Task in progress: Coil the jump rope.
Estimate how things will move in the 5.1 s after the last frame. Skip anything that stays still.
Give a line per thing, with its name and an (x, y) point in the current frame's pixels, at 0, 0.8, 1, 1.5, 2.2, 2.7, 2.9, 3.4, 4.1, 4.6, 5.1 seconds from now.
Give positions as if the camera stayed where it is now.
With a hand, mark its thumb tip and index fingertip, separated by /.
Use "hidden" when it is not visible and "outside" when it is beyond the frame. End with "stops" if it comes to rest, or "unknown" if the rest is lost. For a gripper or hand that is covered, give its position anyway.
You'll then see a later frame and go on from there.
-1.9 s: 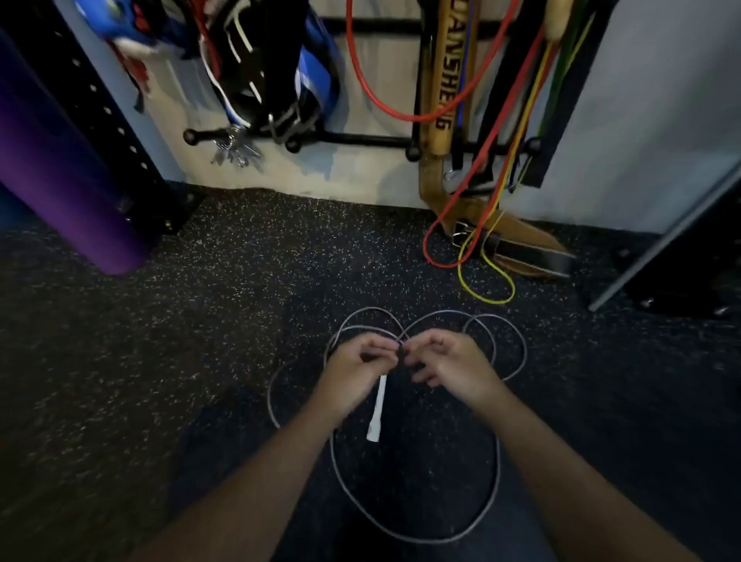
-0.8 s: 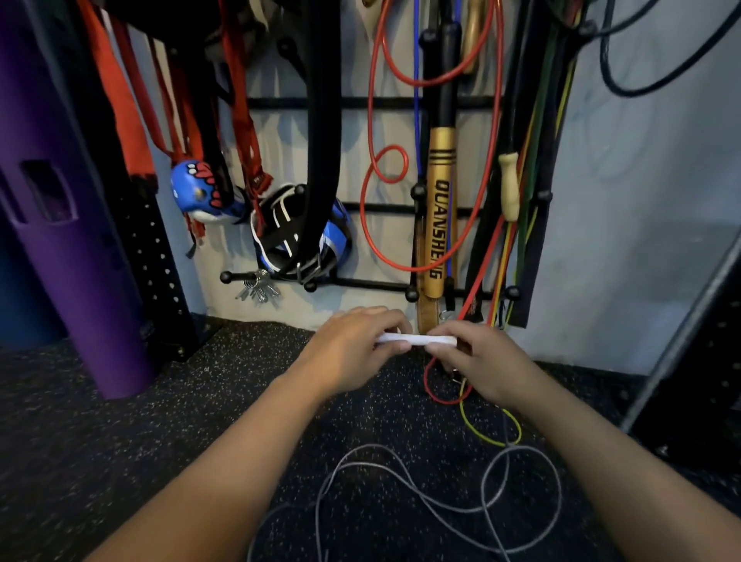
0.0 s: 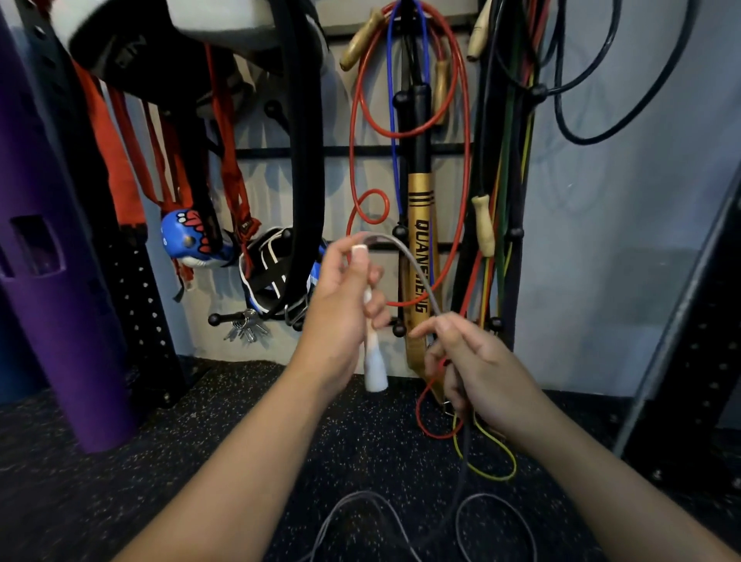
gray jump rope with white handles: (370, 324) (478, 322) (477, 322) (448, 363) (414, 277) (479, 341) (485, 340) (423, 259) (440, 280) (463, 311) (473, 325)
left hand: (361, 250)/(374, 234) (483, 327)/(490, 299) (498, 326)/(500, 310) (482, 294)/(492, 317) (357, 229)/(386, 232) (503, 320)/(497, 340) (494, 311)/(485, 350) (404, 227)/(431, 260) (400, 239)/(423, 250) (433, 263)/(418, 235) (554, 282)/(515, 273)
right hand: (437, 321)/(410, 338) (480, 326)/(474, 322) (485, 325)/(488, 307) (509, 293)/(507, 304) (469, 315)/(449, 339) (487, 333)/(500, 362) (488, 328)/(492, 358) (513, 295)/(502, 333) (477, 284)/(462, 278) (492, 276)/(493, 299) (471, 299)/(502, 265)

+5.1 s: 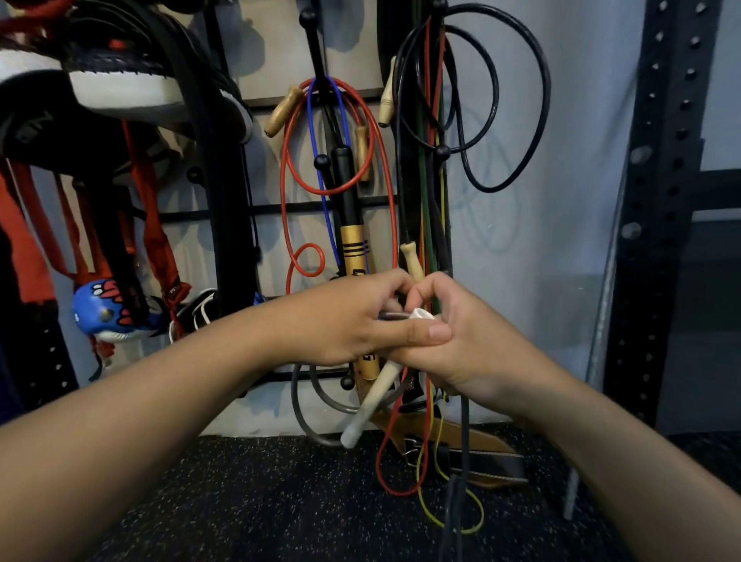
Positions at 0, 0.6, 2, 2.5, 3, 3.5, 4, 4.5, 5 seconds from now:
gray jump rope with white handles: (382, 382) (358, 321) (364, 321) (370, 266) (348, 230) (418, 244) (421, 313) (422, 325) (414, 349)
left hand: (447, 331)/(421, 323) (388, 228)/(385, 271) (471, 247)/(444, 313) (394, 178)/(366, 230) (280, 161)/(310, 192) (374, 223)/(413, 234) (406, 233)/(512, 133) (409, 259)/(424, 242) (418, 334)/(402, 331)
right hand: (374, 357)/(405, 317) (455, 305)/(443, 332) (412, 288)/(415, 329) (462, 269)/(481, 312) (440, 248)/(401, 277) (435, 225)/(416, 241) (402, 273)/(418, 314) (403, 281)/(435, 314) (397, 325)/(417, 337)

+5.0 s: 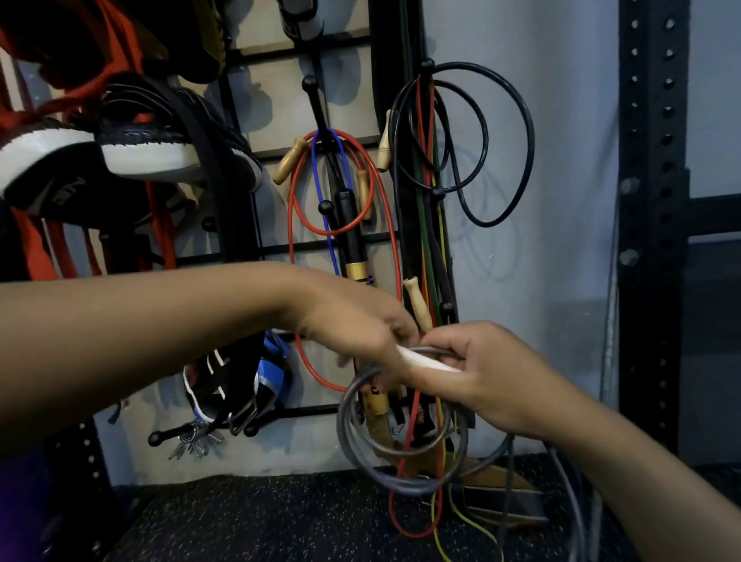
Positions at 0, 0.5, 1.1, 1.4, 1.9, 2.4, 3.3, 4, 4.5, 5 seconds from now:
gray jump rope with white handles: (411, 394) (378, 354) (320, 267) (350, 276) (354, 279) (314, 240) (364, 215) (355, 329) (364, 337) (337, 330)
left hand: (414, 380)/(400, 376) (380, 324)/(348, 337) (306, 235)/(296, 280) (352, 236)/(334, 272) (347, 255)/(329, 281) (296, 204)/(300, 251) (370, 231)/(393, 238) (420, 284)/(397, 272) (422, 274)/(407, 301) (382, 261)/(373, 290)
right hand: (393, 373)/(413, 382) (440, 338)/(443, 370) (481, 340)/(449, 328) (469, 293)/(494, 298) (464, 279)/(494, 324) (463, 241)/(486, 273) (378, 235)/(368, 249) (383, 310)/(395, 317) (377, 325)/(400, 267) (426, 314)/(429, 319)

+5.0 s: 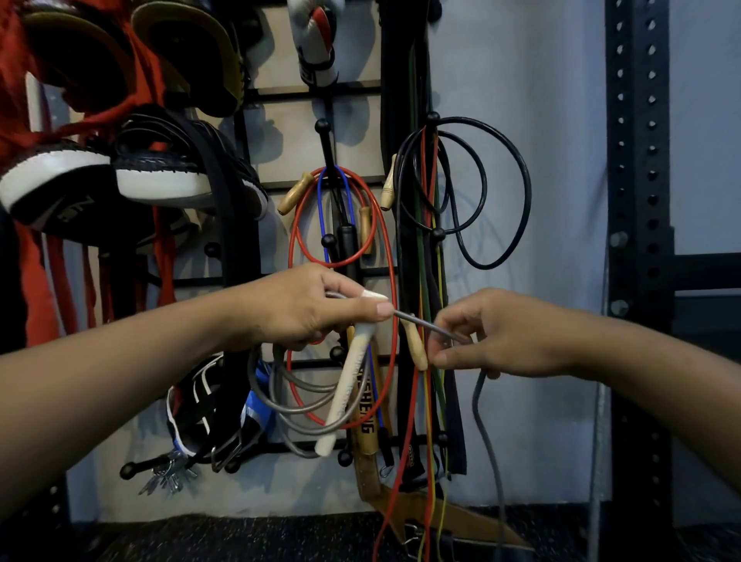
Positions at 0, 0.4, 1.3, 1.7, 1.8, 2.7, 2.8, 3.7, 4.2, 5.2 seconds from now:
gray jump rope with white handles: (342, 371) (352, 313) (369, 285) (367, 296) (369, 301) (368, 359) (360, 367) (369, 259) (387, 280) (356, 314)
left hand: (392, 305)/(380, 333) (337, 224)/(343, 268) (305, 249)/(335, 266) (319, 271)/(342, 276) (328, 273)/(343, 280) (425, 329)/(418, 331) (419, 321)/(413, 330) (319, 222)/(347, 234) (375, 258)/(344, 208) (383, 229)/(384, 262)
right hand: (430, 359)/(433, 364) (440, 326)/(423, 310) (402, 283)/(391, 289) (403, 291)/(392, 293) (406, 295)/(393, 296) (400, 333)/(416, 300) (408, 334)/(425, 295) (398, 266)/(390, 284) (412, 274)/(415, 291) (459, 288)/(471, 310)

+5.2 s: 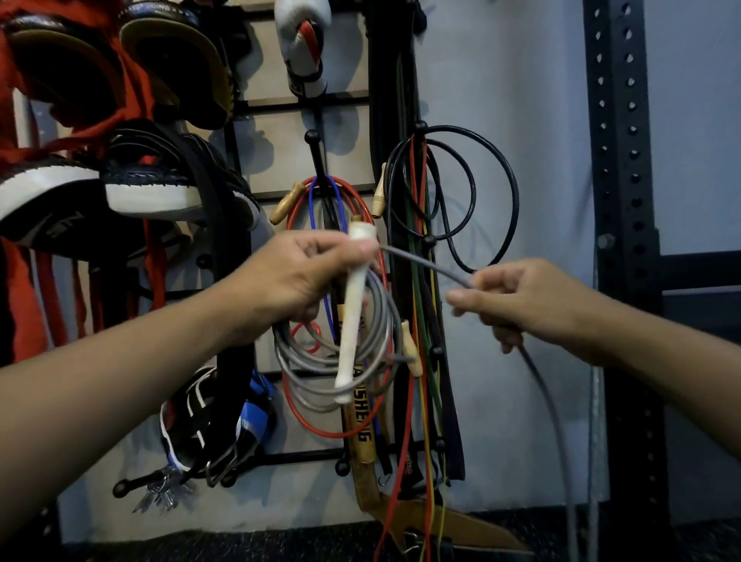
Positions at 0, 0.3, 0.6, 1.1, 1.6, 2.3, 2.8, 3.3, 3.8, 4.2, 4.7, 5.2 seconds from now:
gray jump rope with white handles: (347, 324) (342, 249) (361, 261) (370, 285) (366, 321) (343, 344) (383, 258) (382, 259) (369, 308) (398, 355) (410, 383) (368, 328)
left hand: (371, 241)/(374, 272) (286, 179)/(312, 205) (291, 229)/(322, 253) (325, 272)/(335, 276) (402, 326)/(431, 252) (368, 297)/(364, 319) (346, 227)/(357, 241) (372, 263)/(354, 242) (384, 261)/(388, 198) (438, 311)/(418, 319) (451, 307)/(441, 322) (383, 260)/(405, 272)
right hand: (448, 296)/(461, 317) (454, 255)/(428, 293) (386, 261)/(380, 292) (403, 277)/(385, 301) (389, 293)/(387, 307) (479, 288)/(519, 315) (384, 272)/(368, 295) (405, 275)/(391, 301) (404, 293)/(419, 313) (413, 335)/(428, 288) (399, 340)/(408, 240) (439, 234)/(431, 264)

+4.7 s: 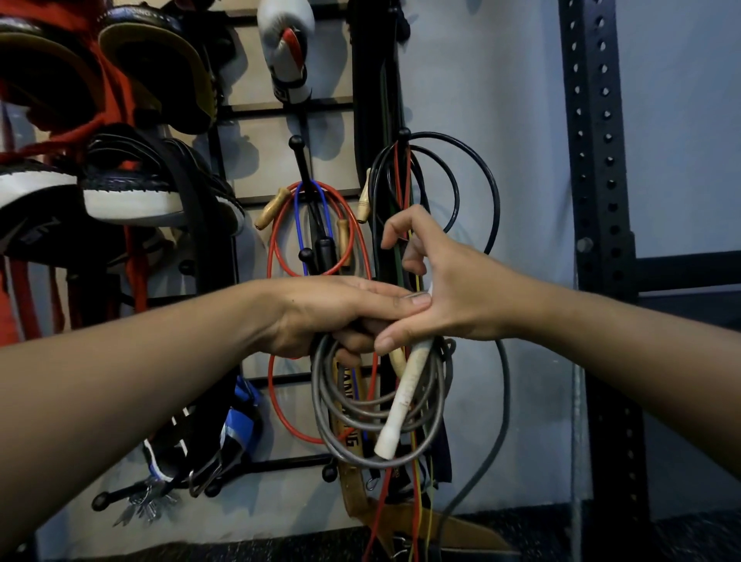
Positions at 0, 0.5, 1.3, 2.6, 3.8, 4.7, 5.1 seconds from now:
gray jump rope with white handles: (388, 388) (347, 334) (367, 308) (343, 270) (365, 331) (389, 387) (361, 298)
left hand: (428, 312)/(418, 328) (361, 267)/(383, 279) (320, 258)/(314, 258) (326, 243)/(332, 247) (381, 286)/(379, 219) (435, 361)/(406, 356) (368, 258)/(369, 261)
right hand: (376, 346)/(386, 247) (414, 241)/(410, 270) (374, 283)/(378, 311) (434, 232)/(476, 286) (388, 323)/(407, 324) (368, 263)/(375, 267) (426, 208)/(412, 276)

